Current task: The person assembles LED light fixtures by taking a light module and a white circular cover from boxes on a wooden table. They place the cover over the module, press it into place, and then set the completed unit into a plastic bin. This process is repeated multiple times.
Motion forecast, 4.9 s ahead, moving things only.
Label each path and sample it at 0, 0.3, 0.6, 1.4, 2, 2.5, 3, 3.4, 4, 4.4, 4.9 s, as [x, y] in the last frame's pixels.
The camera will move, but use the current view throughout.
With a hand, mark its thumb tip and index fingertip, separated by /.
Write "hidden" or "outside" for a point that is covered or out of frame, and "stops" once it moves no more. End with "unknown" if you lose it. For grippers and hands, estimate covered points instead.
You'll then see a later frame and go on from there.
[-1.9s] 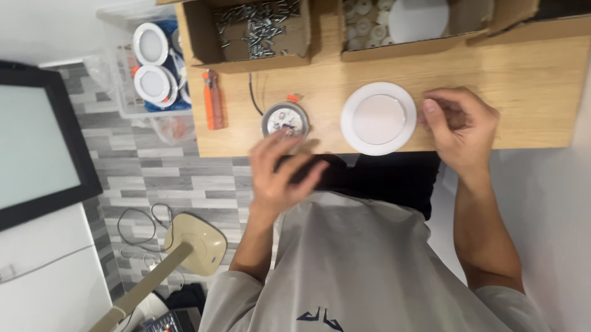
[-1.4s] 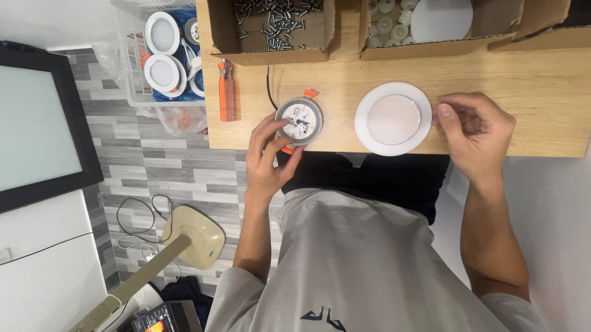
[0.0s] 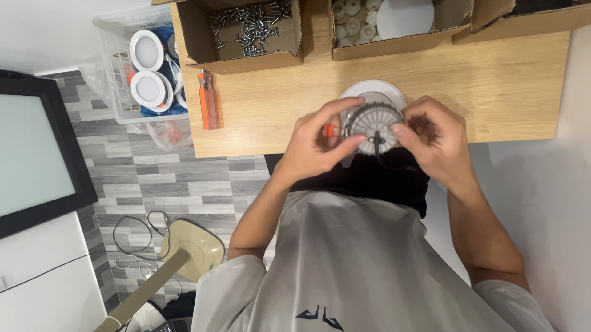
round grey LED module with orange clips and black wire: [374, 127] [376, 121] [376, 117] [375, 115] [373, 115] [372, 115] [372, 114] [373, 116] [373, 113] [374, 114] [383, 143]
white circular light cover: [373, 111] [373, 111] [373, 111] [373, 111] [373, 111] [373, 111] [373, 111] [373, 111] [371, 112] [371, 113] [403, 142]
left hand: [364, 142]/[361, 101] [365, 130]/[368, 97] [365, 124]/[368, 94] [366, 121]/[366, 92] [365, 121]/[365, 92] [365, 121]/[364, 93] [365, 120]/[363, 94] [362, 129]/[376, 97] [386, 135]/[389, 94] [390, 132]/[395, 104] [397, 166]/[406, 120]
right hand: [392, 126]/[404, 123] [385, 121]/[398, 96] [384, 113]/[392, 94] [382, 110]/[386, 89] [381, 109]/[383, 92] [381, 111]/[382, 93] [380, 113]/[383, 96] [380, 114]/[383, 96] [374, 116]/[400, 90] [390, 122]/[407, 90] [378, 188]/[413, 94]

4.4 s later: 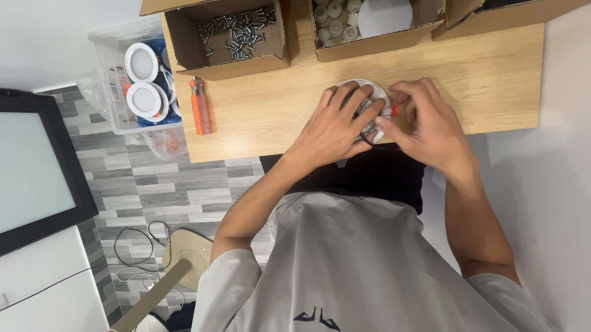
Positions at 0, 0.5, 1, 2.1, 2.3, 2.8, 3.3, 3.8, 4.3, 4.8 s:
round grey LED module with orange clips and black wire: [363, 113] [372, 140] [371, 143] [372, 151] [372, 149] [364, 149] [368, 144] [372, 140] [368, 141] [347, 137]
white circular light cover: [360, 113] [391, 138] [390, 140] [391, 148] [389, 146] [381, 147] [384, 140] [390, 138] [385, 139] [362, 130]
left hand: [380, 130]/[383, 102] [386, 161]/[392, 116] [381, 175]/[390, 121] [382, 174]/[389, 128] [384, 172]/[390, 125] [370, 175]/[370, 129] [383, 175]/[374, 124] [380, 171]/[386, 127] [374, 172]/[372, 118] [346, 162]/[344, 112]
right hand: [379, 120]/[394, 88] [370, 184]/[398, 91] [370, 189]/[392, 94] [378, 202]/[397, 99] [386, 194]/[392, 98] [380, 180]/[374, 95] [402, 159]/[373, 87] [408, 159]/[382, 84] [388, 169]/[387, 84] [330, 160]/[356, 96]

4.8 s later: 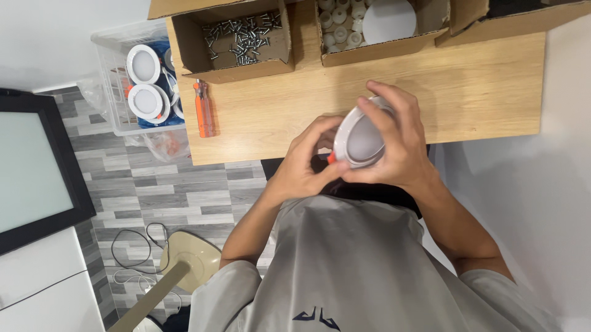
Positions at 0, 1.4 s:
round grey LED module with orange clips and black wire: [349, 140] [268, 163]
white circular light cover: [364, 134] [268, 158]
left hand: [348, 165]/[346, 115] [233, 158]/[234, 145]
right hand: [332, 162]/[359, 100] [346, 172]/[334, 132]

